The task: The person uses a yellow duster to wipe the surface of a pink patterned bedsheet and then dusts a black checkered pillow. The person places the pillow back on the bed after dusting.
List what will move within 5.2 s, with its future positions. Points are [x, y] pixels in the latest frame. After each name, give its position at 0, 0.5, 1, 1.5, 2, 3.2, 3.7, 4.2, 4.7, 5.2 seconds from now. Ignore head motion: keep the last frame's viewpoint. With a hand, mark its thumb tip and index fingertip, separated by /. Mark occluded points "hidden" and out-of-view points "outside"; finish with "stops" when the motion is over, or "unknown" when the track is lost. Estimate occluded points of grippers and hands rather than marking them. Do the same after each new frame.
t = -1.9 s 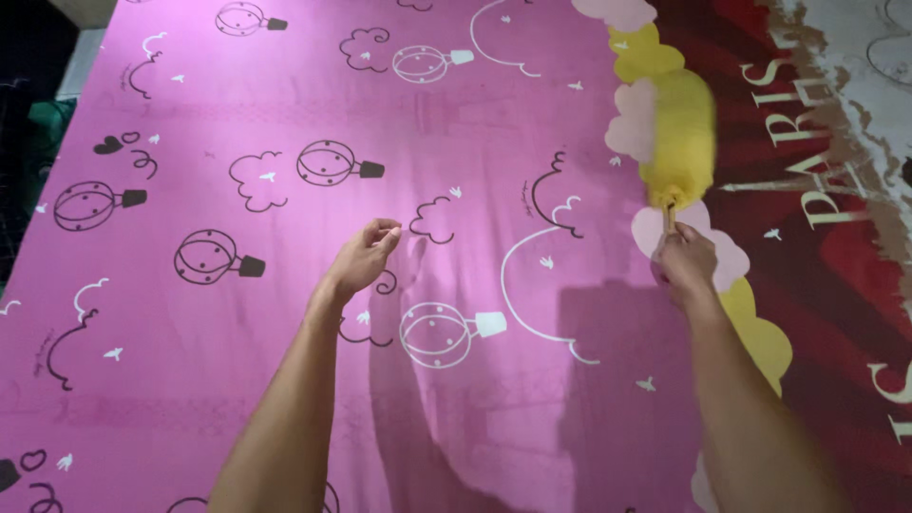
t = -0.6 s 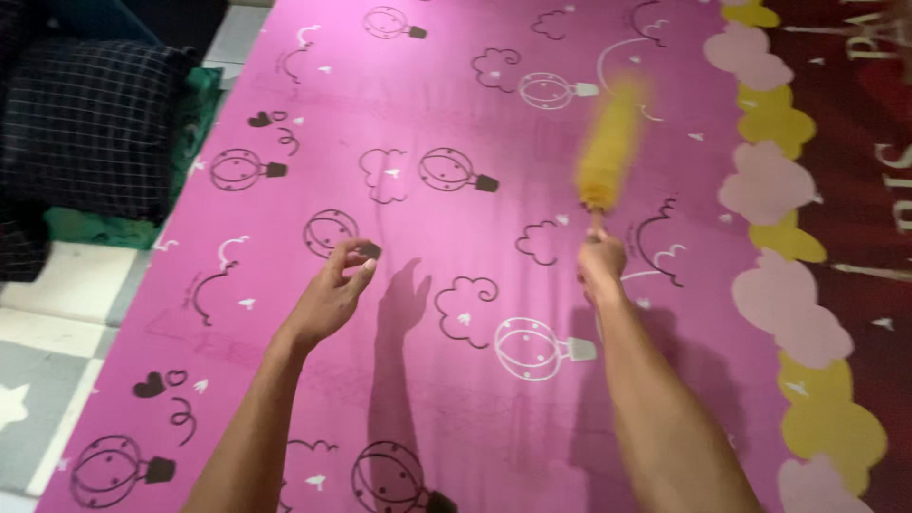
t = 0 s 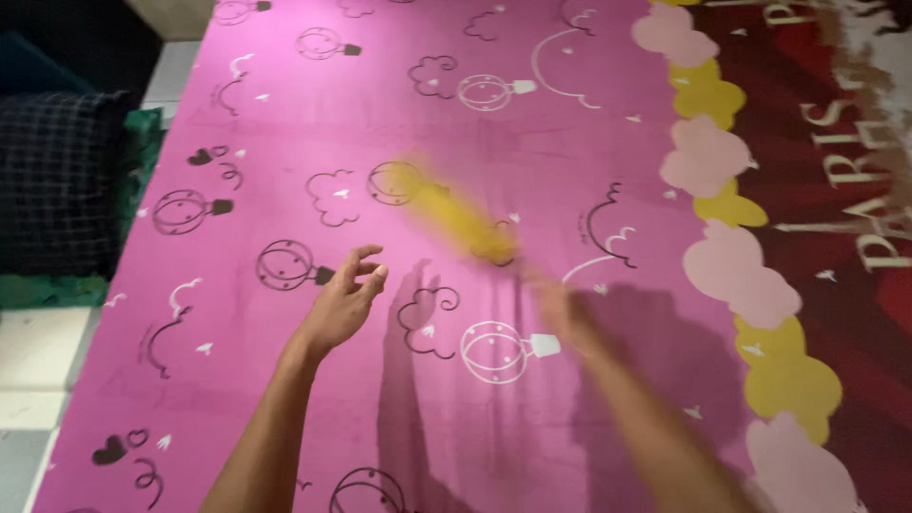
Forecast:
yellow duster: [453, 217] [742, 158] outside [589, 195] [492, 206] [259, 391] [762, 221] [776, 195] [320, 210] [322, 195]
left hand: [384, 271]/[379, 250] [473, 258]/[470, 240] [490, 235]/[489, 220] [513, 252]/[508, 234] [433, 283]/[428, 265] [322, 301]/[334, 304] [381, 279]/[393, 286] [414, 274]/[426, 283] [273, 307]/[293, 312] [249, 308]/[274, 311]
right hand: [538, 289]/[524, 271] [731, 265]/[731, 255] outside [690, 268]/[682, 262] [545, 309]/[545, 311] [408, 360]/[402, 354] [683, 307]/[702, 275] [756, 292]/[773, 296] [400, 262]/[394, 261] [381, 265]/[379, 278]

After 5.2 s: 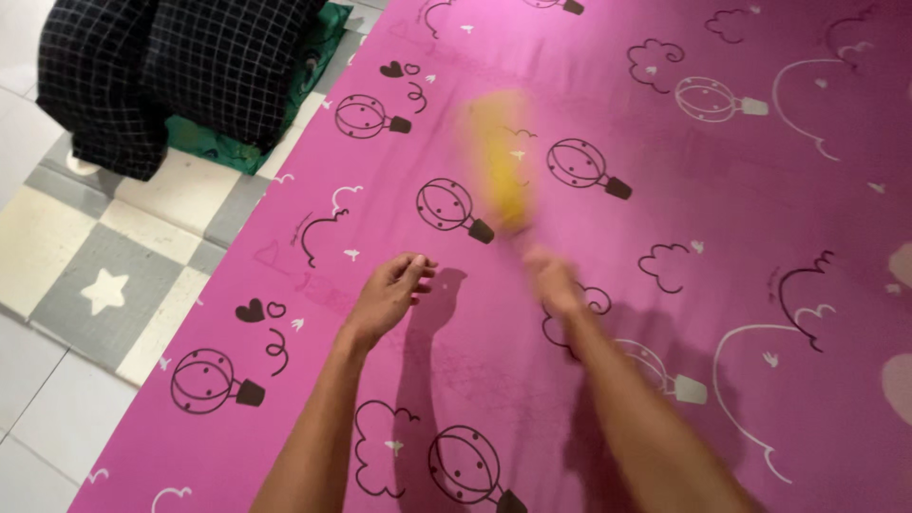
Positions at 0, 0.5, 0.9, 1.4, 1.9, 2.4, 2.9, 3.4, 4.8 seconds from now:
yellow duster: [497, 161] [738, 173] [695, 210] outside outside outside outside [856, 250] [591, 213]
left hand: [421, 258]/[435, 266] [485, 258]/[496, 266] [551, 263]/[556, 271] [639, 271]/[643, 266] [644, 272]/[643, 265] [695, 288]/[688, 277] [734, 294]/[720, 289] [709, 283]/[693, 289] [590, 268]/[558, 257]
right hand: [533, 248]/[523, 260] [723, 274]/[715, 277] [793, 308]/[784, 297] outside outside outside outside [839, 379]/[830, 379] [702, 302]/[682, 296]

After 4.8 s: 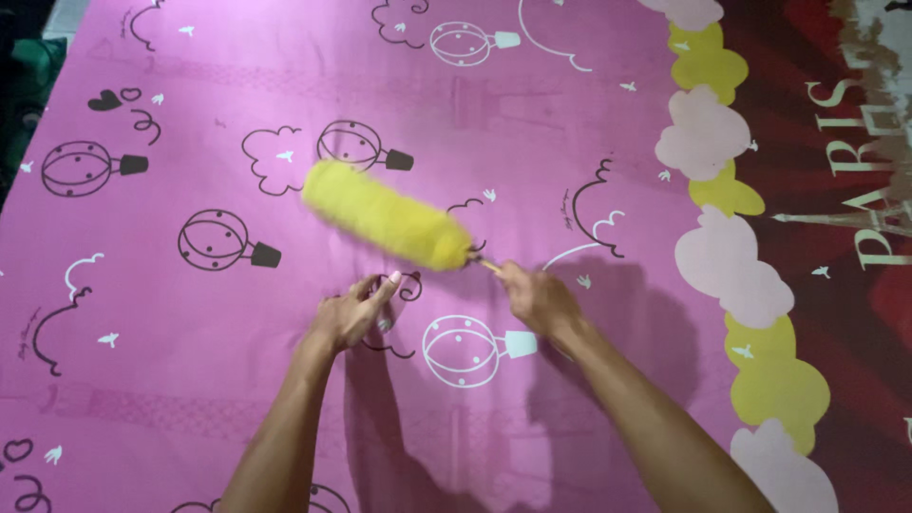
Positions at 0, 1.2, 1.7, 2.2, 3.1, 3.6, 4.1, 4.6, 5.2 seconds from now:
yellow duster: [388, 217] [590, 203] [773, 296] [741, 415] outside outside outside outside hidden
left hand: [394, 280]/[372, 272] [379, 305]/[371, 309] [373, 381]/[366, 380] outside outside unknown
right hand: [518, 274]/[503, 272] [667, 321]/[664, 320] [761, 416]/[757, 416] outside outside outside outside outside outside

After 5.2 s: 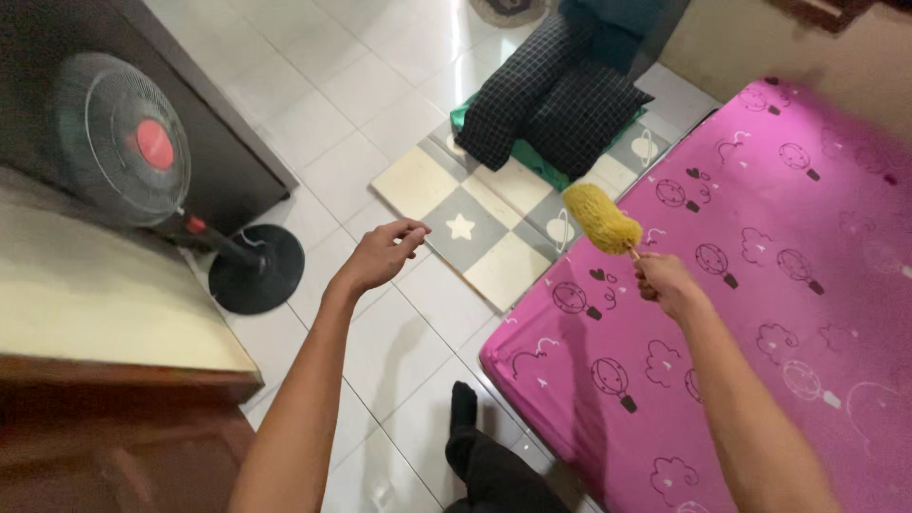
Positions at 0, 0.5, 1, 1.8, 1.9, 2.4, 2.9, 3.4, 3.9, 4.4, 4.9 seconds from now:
yellow duster: [603, 219] [563, 179] [594, 154] outside outside outside outside [766, 17] [682, 128] [657, 126] [727, 64]
black checkered pillow: [584, 117] [584, 117] [584, 117] [584, 117] [584, 117] [584, 117] [584, 117] [584, 117] [584, 117] [604, 120] [662, 43]
left hand: [423, 230]/[427, 231] [429, 131]/[434, 138] [460, 32]/[468, 45] outside outside outside outside outside/[633, 10] [613, 74]/[611, 82] [603, 83]/[600, 91] [665, 37]/[673, 30]
right hand: [639, 261]/[632, 261] [616, 214]/[609, 224] [613, 200]/[603, 204] [736, 48]/[749, 45] [738, 45]/[753, 42] [756, 36]/[757, 42] [771, 13]/[774, 13] [719, 40]/[722, 45] [654, 135]/[655, 140] [630, 137]/[633, 137] [675, 92]/[682, 89]

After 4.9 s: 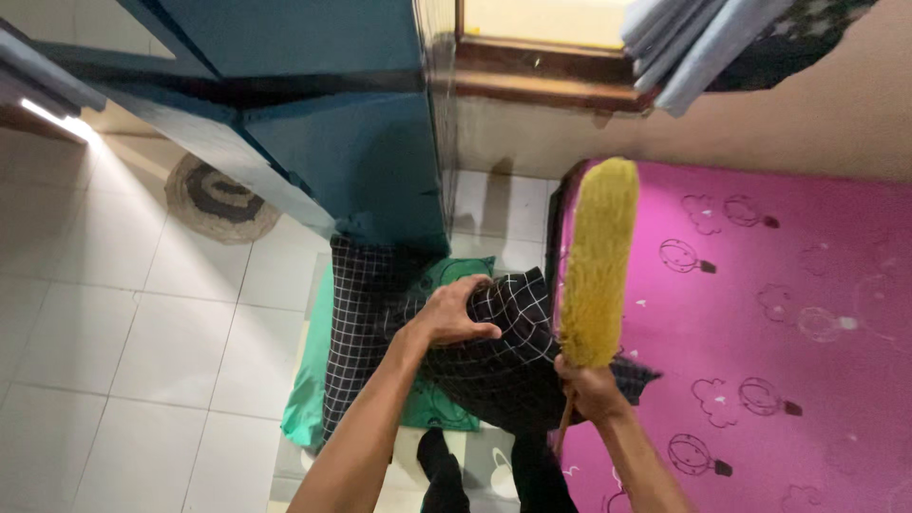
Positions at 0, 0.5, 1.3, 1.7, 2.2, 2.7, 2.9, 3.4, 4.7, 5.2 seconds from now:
yellow duster: [598, 265] outside [522, 199] [577, 236] [575, 257] [583, 230] [560, 241] [581, 269] [634, 161] [790, 97]
black checkered pillow: [502, 353] [605, 451] [515, 469] [471, 457] [432, 467] [458, 412] [469, 408] [463, 463] [493, 495] [503, 481]
left hand: [500, 342]/[489, 275] [656, 349]/[631, 329] [501, 298]/[469, 285] [387, 299]/[394, 313] [383, 310]/[380, 341] [334, 209]/[338, 211] [360, 186]/[372, 191] [410, 164]/[406, 224] [557, 283]/[524, 329] [591, 314]/[579, 343]
right hand: [555, 363]/[560, 346] [723, 304]/[728, 278] [597, 343]/[590, 310] [587, 324]/[576, 335] [582, 344]/[577, 362] [585, 361]/[574, 373] [569, 393]/[560, 372] [597, 376]/[594, 355] [664, 352]/[656, 322] [696, 349]/[694, 303]

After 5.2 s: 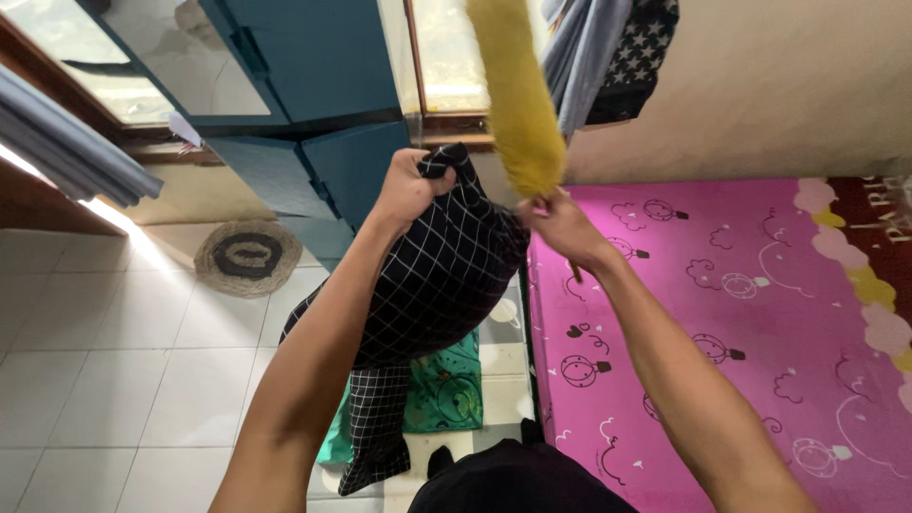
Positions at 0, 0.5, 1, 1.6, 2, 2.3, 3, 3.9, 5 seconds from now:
yellow duster: [516, 97] [486, 77] [589, 46] [621, 102] [535, 207] [512, 262] [523, 244] [514, 284] [514, 270]
black checkered pillow: [435, 268] [449, 275] [472, 229] [482, 241] [451, 194] [446, 201] [451, 213] [458, 227] [455, 241]
left hand: [455, 171]/[451, 181] [440, 176]/[432, 157] [427, 224]/[390, 190] [497, 179]/[460, 191] [441, 129]/[413, 138] [435, 120]/[413, 140] [451, 134]/[433, 159] [455, 150]/[431, 178] [461, 153]/[437, 167]
right hand: [520, 207]/[527, 201] [463, 205]/[480, 176] [524, 153]/[526, 137] [587, 204]/[578, 220] [535, 264]/[526, 280] [511, 285]/[515, 304] [541, 281]/[536, 300] [530, 305]/[527, 315] [542, 293]/[537, 301]

